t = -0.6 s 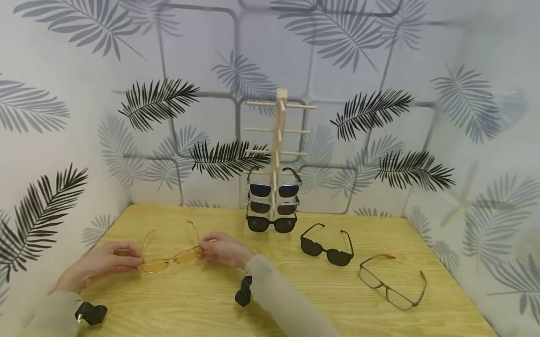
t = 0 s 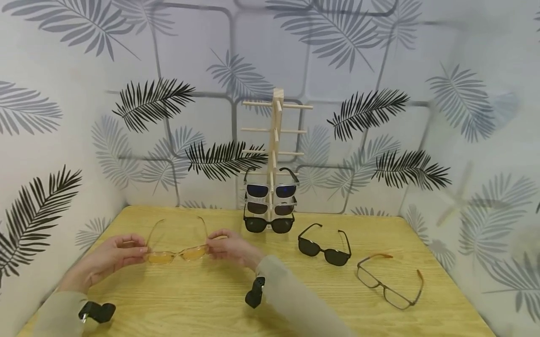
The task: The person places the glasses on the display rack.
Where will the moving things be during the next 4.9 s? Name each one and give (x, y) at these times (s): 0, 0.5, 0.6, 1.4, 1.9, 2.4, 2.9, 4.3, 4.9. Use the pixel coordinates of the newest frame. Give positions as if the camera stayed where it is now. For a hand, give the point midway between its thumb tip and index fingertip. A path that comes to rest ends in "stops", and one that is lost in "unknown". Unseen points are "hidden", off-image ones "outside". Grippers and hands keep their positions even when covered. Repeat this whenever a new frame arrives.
amber-tinted glasses: (178, 254) (181, 247) (182, 246) (198, 231) (206, 219) (215, 210) (226, 201) (264, 178) (271, 175)
left hand: (157, 242) (159, 235) (161, 233) (174, 219) (181, 205) (188, 194) (200, 186) (235, 166) (245, 164)
right hand: (213, 234) (217, 228) (219, 226) (234, 213) (242, 201) (252, 191) (264, 183) (296, 167) (301, 166)

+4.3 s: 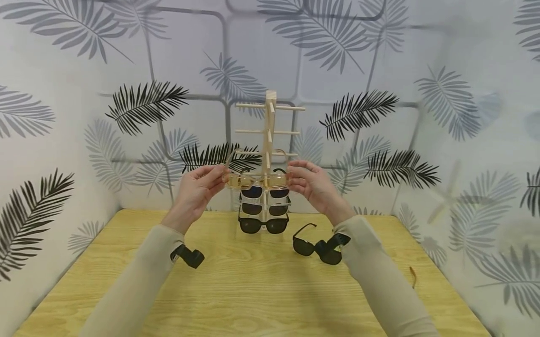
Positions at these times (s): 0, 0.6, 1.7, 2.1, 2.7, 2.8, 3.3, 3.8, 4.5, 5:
amber-tinted glasses: (257, 179) (264, 175) (266, 167) stops
left hand: (229, 168) (239, 165) (244, 157) (244, 156) (242, 157) (242, 157) (245, 159) (256, 169) (276, 194) (287, 220)
right hand: (289, 167) (295, 166) (295, 159) (295, 159) (297, 160) (297, 160) (299, 167) (300, 186) (304, 206) (315, 221)

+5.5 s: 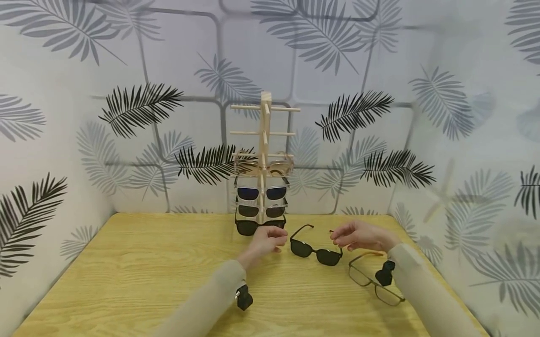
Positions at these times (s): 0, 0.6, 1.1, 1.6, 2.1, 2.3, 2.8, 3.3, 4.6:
black sunglasses: (315, 252) (315, 252) (321, 258) (322, 251) (324, 243) (326, 242) (329, 230) (332, 214) (321, 192)
left hand: (287, 230) (291, 232) (295, 237) (295, 233) (297, 227) (298, 224) (300, 211) (303, 196) (292, 173)
right hand: (330, 235) (339, 242) (338, 241) (339, 233) (342, 225) (344, 222) (351, 212) (356, 200) (350, 176)

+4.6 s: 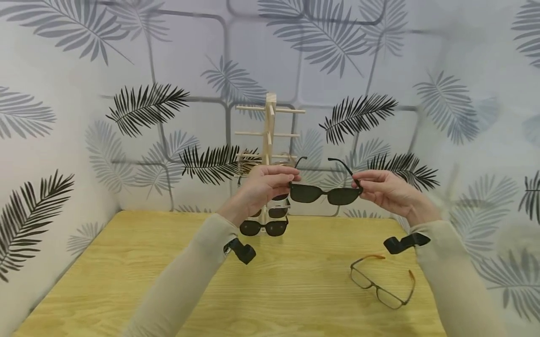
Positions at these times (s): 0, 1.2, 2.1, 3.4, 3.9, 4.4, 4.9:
black sunglasses: (325, 194) (282, 162) (269, 148) (269, 143) stops
left hand: (296, 174) (254, 148) (242, 137) (246, 133) (243, 136) (243, 144) (262, 171)
right hand: (353, 178) (315, 151) (299, 138) (299, 135) (299, 138) (302, 154) (307, 180)

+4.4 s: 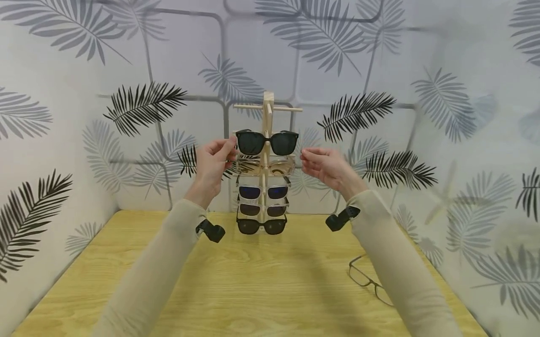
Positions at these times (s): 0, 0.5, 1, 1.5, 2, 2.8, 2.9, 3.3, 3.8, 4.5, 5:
gray eyeglasses with orange temple tips: (372, 282) (372, 282) (372, 282) (372, 282) (372, 282) (372, 282) (372, 282) (372, 282) (372, 283) (364, 277) (352, 266)
left hand: (241, 143) (260, 169) (283, 195) (300, 215) (314, 231) (331, 246) (334, 247) (342, 256) (344, 259) (335, 251) (327, 243)
right hand: (300, 153) (305, 178) (314, 198) (329, 216) (352, 234) (390, 264) (393, 268) (398, 279) (397, 278) (376, 260) (366, 246)

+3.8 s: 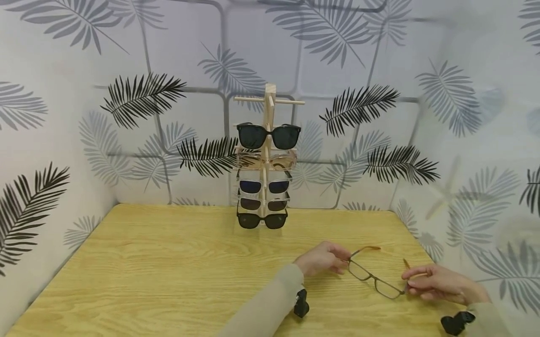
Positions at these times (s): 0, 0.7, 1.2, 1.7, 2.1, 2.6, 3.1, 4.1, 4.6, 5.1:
gray eyeglasses with orange temple tips: (373, 277) (364, 272) (353, 261) (345, 248) (345, 242) (343, 233) (341, 225) (336, 208) (340, 192) (343, 173)
left hand: (344, 253) (336, 245) (328, 238) (318, 228) (319, 219) (316, 213) (312, 206) (307, 193) (309, 176) (308, 159)
right hand: (397, 272) (376, 254) (367, 241) (362, 232) (362, 227) (361, 222) (363, 214) (360, 199) (362, 186) (368, 168)

